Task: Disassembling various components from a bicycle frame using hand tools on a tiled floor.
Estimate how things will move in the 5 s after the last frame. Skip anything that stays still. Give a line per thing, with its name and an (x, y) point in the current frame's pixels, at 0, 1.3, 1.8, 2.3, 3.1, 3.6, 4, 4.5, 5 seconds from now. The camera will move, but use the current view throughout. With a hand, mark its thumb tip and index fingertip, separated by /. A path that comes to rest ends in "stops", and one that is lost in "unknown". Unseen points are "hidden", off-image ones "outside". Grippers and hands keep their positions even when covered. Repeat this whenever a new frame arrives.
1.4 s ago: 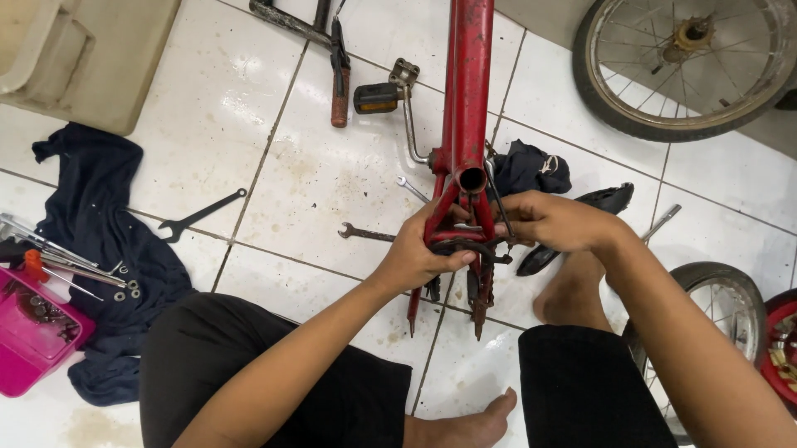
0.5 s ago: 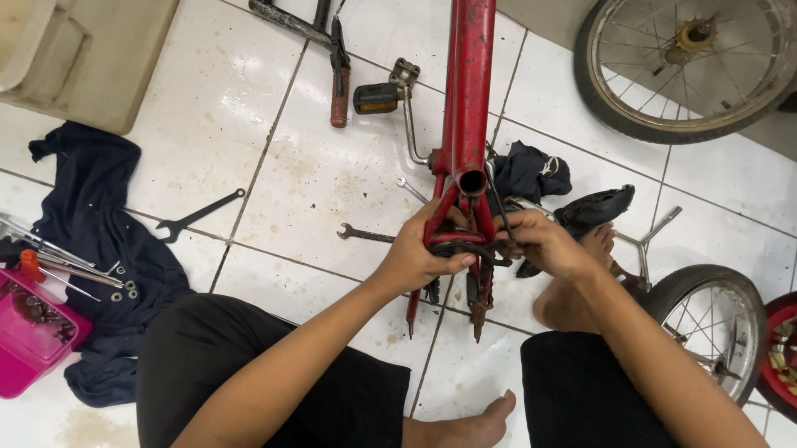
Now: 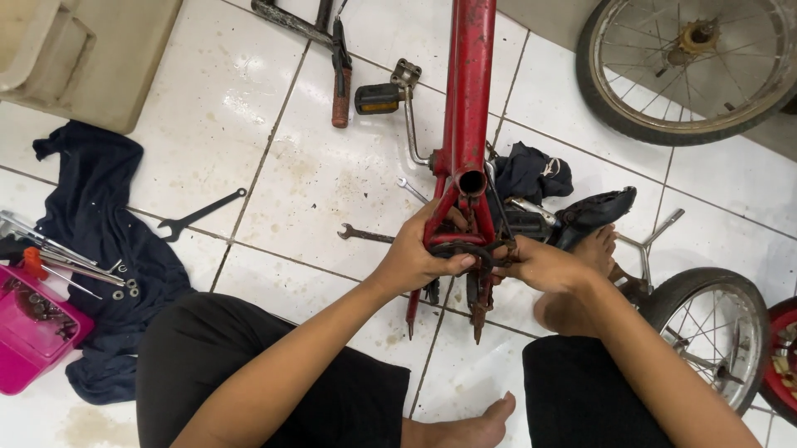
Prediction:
small silver combination wrench: hidden (486, 224) (505, 223) (482, 227) (507, 220) (495, 217) stops
left hand: (476, 265)/(465, 230) (478, 263)/(466, 220) (483, 260)/(468, 218) (481, 258)/(468, 223) (481, 263)/(463, 225) (482, 268)/(455, 202) (481, 269)/(458, 202) (478, 269)/(459, 210) (477, 271)/(459, 215)
right hand: (491, 267)/(491, 280) (525, 212)/(506, 224) (510, 228)/(491, 224) (513, 224)/(494, 220) (514, 226)/(505, 222) (510, 220)/(494, 221) (513, 220)/(497, 215) (515, 223)/(509, 215) (515, 226)/(513, 216)

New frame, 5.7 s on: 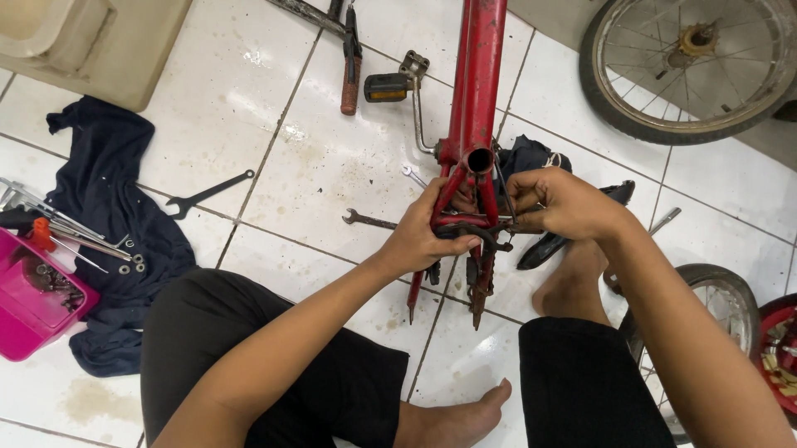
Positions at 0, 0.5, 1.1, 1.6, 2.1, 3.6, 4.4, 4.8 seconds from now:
small silver combination wrench: (506, 217) (507, 223) (512, 214) (517, 205) (499, 198) (509, 198) (513, 205) (506, 216)
right hand: (517, 228)/(506, 216) (500, 241)/(489, 225) (488, 241)/(479, 231) (516, 211)/(505, 209) (512, 198)/(502, 196) (517, 205)/(504, 203) (516, 216)/(504, 208) (518, 223)/(503, 216)

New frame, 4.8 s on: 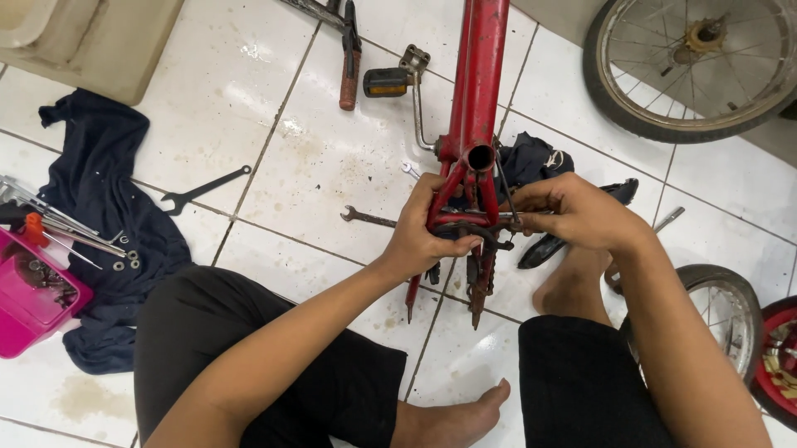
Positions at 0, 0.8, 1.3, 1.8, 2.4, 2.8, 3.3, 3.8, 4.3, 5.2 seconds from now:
right hand: (520, 222)/(505, 215) (490, 242)/(470, 221) (519, 217)/(507, 207) (515, 217)/(502, 210) (505, 226)/(493, 223) (483, 239)/(474, 227) (510, 221)/(503, 211) (520, 221)/(510, 210) (514, 222)/(503, 215) (500, 235)/(491, 226)

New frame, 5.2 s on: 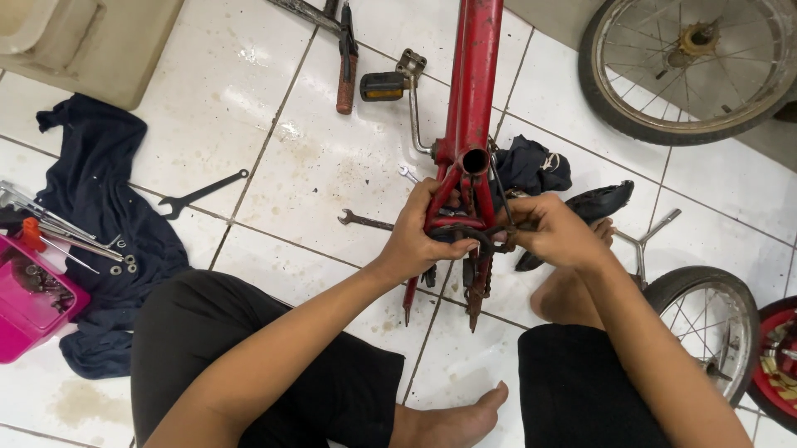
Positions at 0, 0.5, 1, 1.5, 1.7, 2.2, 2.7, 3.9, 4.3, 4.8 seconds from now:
small silver combination wrench: (503, 225) (504, 221) (506, 217) (508, 223) (507, 224) hidden hidden (512, 213) (506, 198) (506, 198)
right hand: (497, 239)/(488, 230) (476, 249)/(471, 237) (517, 224)/(510, 216) (508, 230)/(502, 226) (504, 229)/(497, 226) (484, 244)/(473, 234) (486, 242)/(476, 232) (507, 224)/(494, 220) (496, 208)/(491, 199) (509, 204)/(501, 204)

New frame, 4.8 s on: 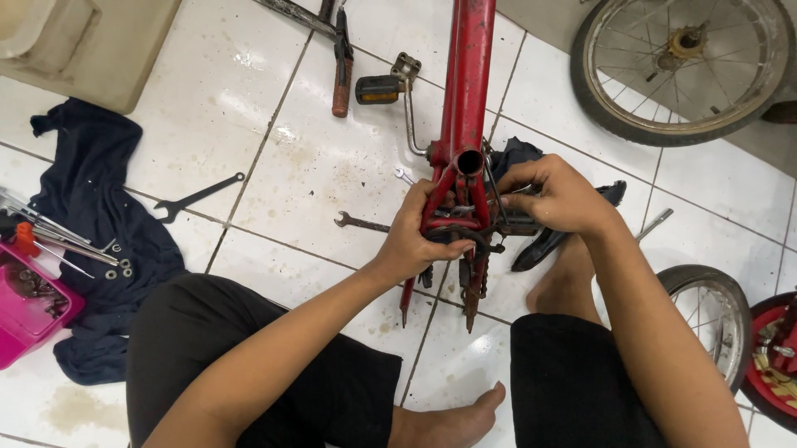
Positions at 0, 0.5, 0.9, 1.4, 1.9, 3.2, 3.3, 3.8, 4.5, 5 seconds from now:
right hand: (504, 203)/(496, 203) (501, 205)/(490, 204) (505, 207)/(493, 205) (488, 237)/(479, 233) (478, 244)/(468, 241) (506, 204)/(497, 205) (506, 202)/(496, 203) (501, 201)/(487, 196) (480, 238)/(466, 231) (487, 232)/(477, 233)

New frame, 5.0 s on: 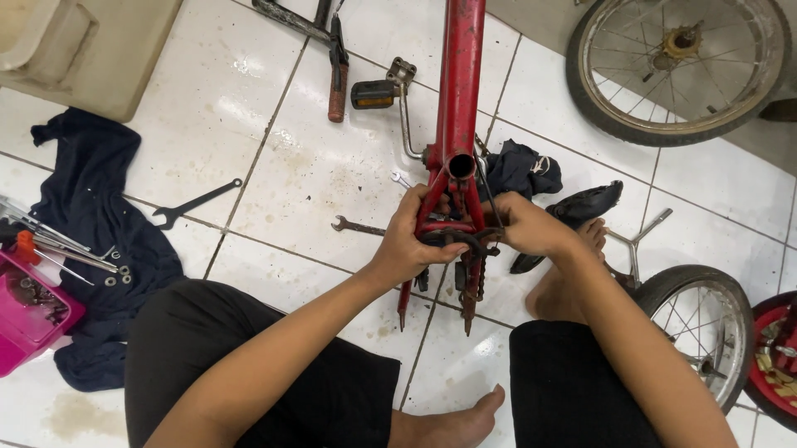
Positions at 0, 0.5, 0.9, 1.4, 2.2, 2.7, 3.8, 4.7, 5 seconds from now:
small silver combination wrench: hidden (503, 213) (499, 209) (496, 193) (495, 193) (483, 185) hidden hidden (499, 209)
right hand: (482, 236)/(473, 238) (503, 224)/(492, 218) (502, 218)/(490, 212) (493, 206)/(488, 198) (499, 205)/(491, 198) (488, 181)/(483, 168) (470, 254)/(485, 265) (485, 258)/(487, 259) (520, 213)/(503, 210)

